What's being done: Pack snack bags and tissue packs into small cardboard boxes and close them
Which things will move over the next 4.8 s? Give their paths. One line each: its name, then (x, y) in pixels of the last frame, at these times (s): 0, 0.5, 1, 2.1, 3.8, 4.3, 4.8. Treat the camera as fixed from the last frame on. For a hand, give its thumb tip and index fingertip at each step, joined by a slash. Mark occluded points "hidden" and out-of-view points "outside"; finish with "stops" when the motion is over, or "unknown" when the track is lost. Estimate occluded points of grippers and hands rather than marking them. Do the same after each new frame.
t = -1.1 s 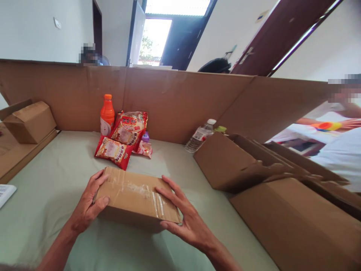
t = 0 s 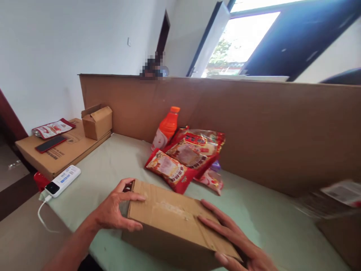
small cardboard box with clear tape: (178, 226) (90, 144) (67, 134) hidden (103, 131) stops
small plain cardboard box: (344, 241) (344, 241) (344, 241) (344, 241) (221, 223) (217, 214) (216, 216)
small red snack bag: (169, 169) (169, 169) (169, 169) (169, 169) (169, 169) (183, 171) (199, 174)
left hand: (143, 233)/(146, 201) (79, 152)/(77, 141) (67, 143)/(61, 138) (166, 221)/(171, 208) (165, 211)/(156, 179) (152, 198)/(155, 177) (166, 219)/(155, 177)
right hand: (213, 249)/(197, 219) (114, 142)/(112, 135) (91, 150)/(92, 139) (232, 218)/(225, 207) unknown

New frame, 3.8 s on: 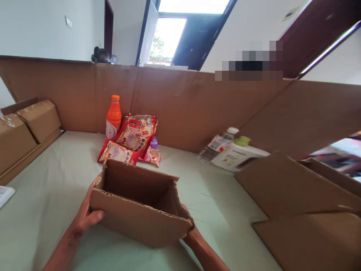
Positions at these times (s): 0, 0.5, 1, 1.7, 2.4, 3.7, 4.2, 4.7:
small plain cardboard box: (141, 205) (135, 199) (136, 201) (140, 202) (134, 209) (133, 210) (139, 213) (134, 211)
small red snack bag: (118, 154) (128, 157) (139, 160) (182, 192) (181, 155) (131, 197) (131, 197) hidden
left hand: (101, 212)/(101, 177) (87, 203)/(98, 176) (101, 220)/(99, 176) (99, 219)/(102, 177) (99, 220)/(101, 178) (105, 222)/(97, 185) (109, 205)/(111, 192) (106, 196)/(104, 179)

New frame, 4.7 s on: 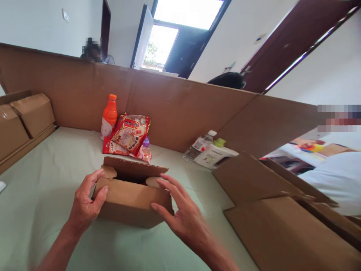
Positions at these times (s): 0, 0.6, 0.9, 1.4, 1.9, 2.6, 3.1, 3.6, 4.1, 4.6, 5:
small plain cardboard box: (133, 196) (129, 193) (128, 194) (115, 195) (64, 146) (57, 129) (53, 125) stops
small cardboard box with torn flap: (282, 233) (282, 233) (282, 233) (282, 233) (282, 233) (282, 233) (282, 233) (282, 233) (293, 252) (162, 234) (129, 195)
left hand: (104, 186)/(103, 171) (102, 189)/(109, 177) (107, 194)/(112, 179) (95, 218)/(99, 192) (56, 153)/(50, 145) (55, 130)/(48, 125) (82, 166)/(75, 156) (120, 221)/(122, 199) outside/(152, 232) (112, 229)/(108, 169) (105, 214)/(98, 166)
right hand: (155, 199)/(156, 179) (149, 196)/(144, 184) (151, 203)/(143, 187) (141, 186)/(132, 175) (107, 188)/(104, 180) (108, 190)/(103, 186) (104, 186)/(102, 181) (193, 189)/(190, 178) (278, 223)/(273, 222) (161, 221)/(159, 231) (172, 195)/(168, 197)

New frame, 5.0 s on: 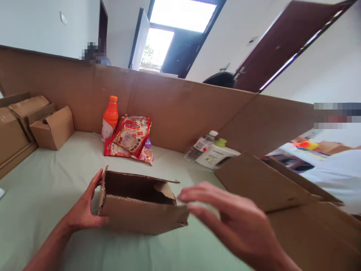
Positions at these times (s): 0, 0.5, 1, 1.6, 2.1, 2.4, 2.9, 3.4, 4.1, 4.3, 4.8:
small cardboard box with torn flap: (141, 203) (129, 185) (130, 186) (128, 199) (118, 198) (113, 198) (119, 194) (129, 199) (131, 198) (126, 207) (43, 174)
red snack bag with clear window: (130, 136) (129, 136) (169, 124) (134, 187) (125, 196) (120, 199) (132, 192) (132, 192) hidden hidden hidden
left hand: (112, 222)/(102, 170) (108, 221)/(101, 173) (107, 218)/(100, 171) (109, 218)/(100, 169) (110, 218)/(102, 171) (110, 218)/(103, 171) (109, 217)/(107, 180) (106, 201)/(108, 182) (110, 208)/(112, 184) (112, 215)/(114, 191) (40, 185)/(28, 178)
right hand: (184, 201)/(179, 203) (131, 140)/(131, 137) (173, 137)/(183, 145) (158, 189)/(167, 206) (152, 202)/(152, 212) (139, 195)/(133, 202) (145, 175)/(135, 169) (160, 193)/(154, 179) (154, 191)/(145, 186) (152, 191)/(145, 188) (125, 189)/(122, 185)

